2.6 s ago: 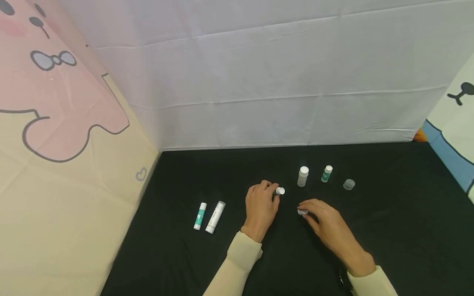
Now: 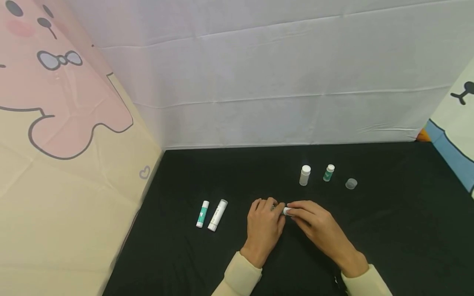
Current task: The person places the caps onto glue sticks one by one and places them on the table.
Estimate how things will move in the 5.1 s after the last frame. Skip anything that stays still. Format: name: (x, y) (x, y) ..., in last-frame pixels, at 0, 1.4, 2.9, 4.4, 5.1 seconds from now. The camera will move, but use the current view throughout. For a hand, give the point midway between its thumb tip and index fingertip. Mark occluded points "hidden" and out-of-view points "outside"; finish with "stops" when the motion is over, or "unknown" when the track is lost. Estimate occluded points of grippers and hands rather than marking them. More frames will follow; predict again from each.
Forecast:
green and white glue stick: (282, 210) (284, 217) (257, 208) (236, 213) (236, 214)
small white cap: (287, 211) (289, 215) (262, 202) (239, 207) (239, 208)
left hand: (283, 208) (286, 215) (259, 206) (234, 215) (233, 215)
right hand: (286, 214) (290, 218) (286, 213) (284, 207) (285, 204)

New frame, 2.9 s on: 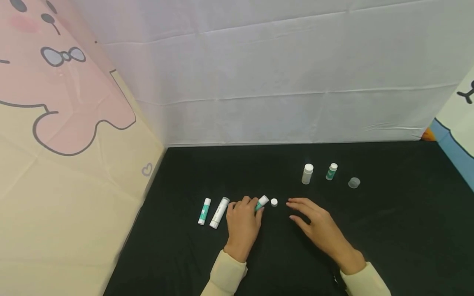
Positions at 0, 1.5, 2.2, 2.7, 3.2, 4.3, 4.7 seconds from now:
green and white glue stick: (258, 206) (238, 211) (237, 212) hidden hidden (234, 215) (234, 215)
small white cap: (264, 200) (241, 205) stops
left hand: (260, 205) (236, 213) (235, 213) (242, 203) (249, 195) (261, 190) (266, 189)
right hand: (288, 211) (286, 206) (287, 202) (281, 200) (279, 201) (271, 205) (274, 204)

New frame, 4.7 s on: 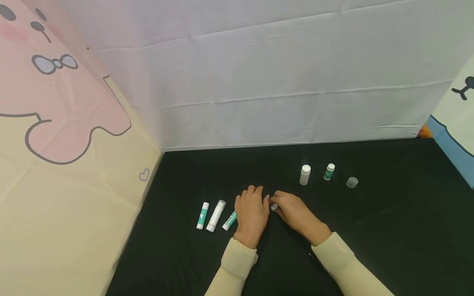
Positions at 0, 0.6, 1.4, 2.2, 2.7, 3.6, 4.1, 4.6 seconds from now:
small white cap: (274, 207) (305, 203) (323, 201) (333, 200) (335, 201) stops
left hand: (264, 191) (282, 190) (298, 190) (313, 186) (319, 181) (325, 176) (327, 172) (330, 173)
right hand: (272, 206) (303, 204) (322, 201) (331, 200) (335, 201) stops

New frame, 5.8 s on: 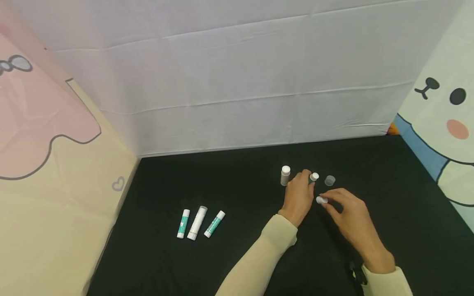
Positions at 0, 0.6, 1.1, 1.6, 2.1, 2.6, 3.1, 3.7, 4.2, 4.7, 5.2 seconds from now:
small white cap: (321, 200) (321, 196) (318, 196) (310, 194) (301, 195) (291, 197) (285, 200) (279, 205) (276, 206) (275, 206) (272, 209)
green and white glue stick: (313, 179) (309, 188) (299, 194) (289, 196) (283, 198) (276, 201) (273, 202) (271, 206) (271, 207) (270, 206) (268, 209)
left hand: (312, 179) (309, 187) (299, 194) (290, 195) (284, 197) (277, 200) (273, 201) (271, 205) (271, 205) (266, 202) (266, 205)
right hand: (321, 200) (322, 198) (320, 197) (311, 195) (302, 195) (292, 199) (287, 203) (282, 208) (275, 208) (276, 210) (274, 212)

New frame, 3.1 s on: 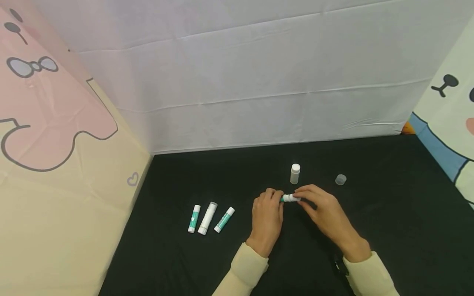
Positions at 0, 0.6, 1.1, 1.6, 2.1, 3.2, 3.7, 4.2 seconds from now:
small white cap: (294, 197) (288, 202) (286, 203) (284, 202) (282, 206) (280, 203) (267, 201) (253, 207)
green and white glue stick: (282, 199) (281, 203) (281, 204) (280, 203) (277, 205) (275, 204) (261, 205) (249, 212)
left hand: (282, 198) (281, 202) (280, 202) (275, 199) (275, 202) (275, 204) (262, 206) (247, 213)
right hand: (296, 200) (292, 205) (284, 205) (285, 207) (283, 209) (280, 210) (280, 206) (284, 208)

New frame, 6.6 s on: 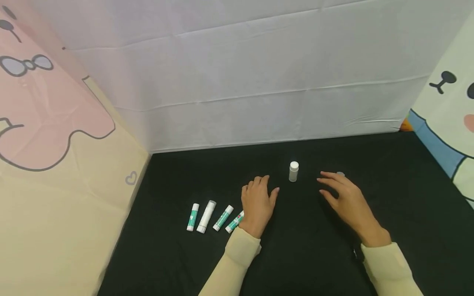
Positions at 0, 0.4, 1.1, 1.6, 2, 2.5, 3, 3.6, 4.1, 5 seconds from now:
large white glue stick: (293, 171) (293, 171) (293, 171) (293, 171) (293, 172) (292, 175) (290, 181) (287, 190) (283, 195) (281, 198)
clear plastic cap: (341, 174) (341, 174) (341, 174) (339, 177) (339, 178) (335, 180) (327, 183) (312, 189) (304, 194) (293, 201)
left hand: (272, 182) (282, 176) (291, 170) (293, 171) (294, 172) (293, 174) (290, 180) (285, 188) (281, 193) (280, 196)
right hand: (319, 186) (325, 182) (332, 177) (334, 177) (335, 178) (332, 179) (325, 182) (311, 191) (304, 198) (294, 207)

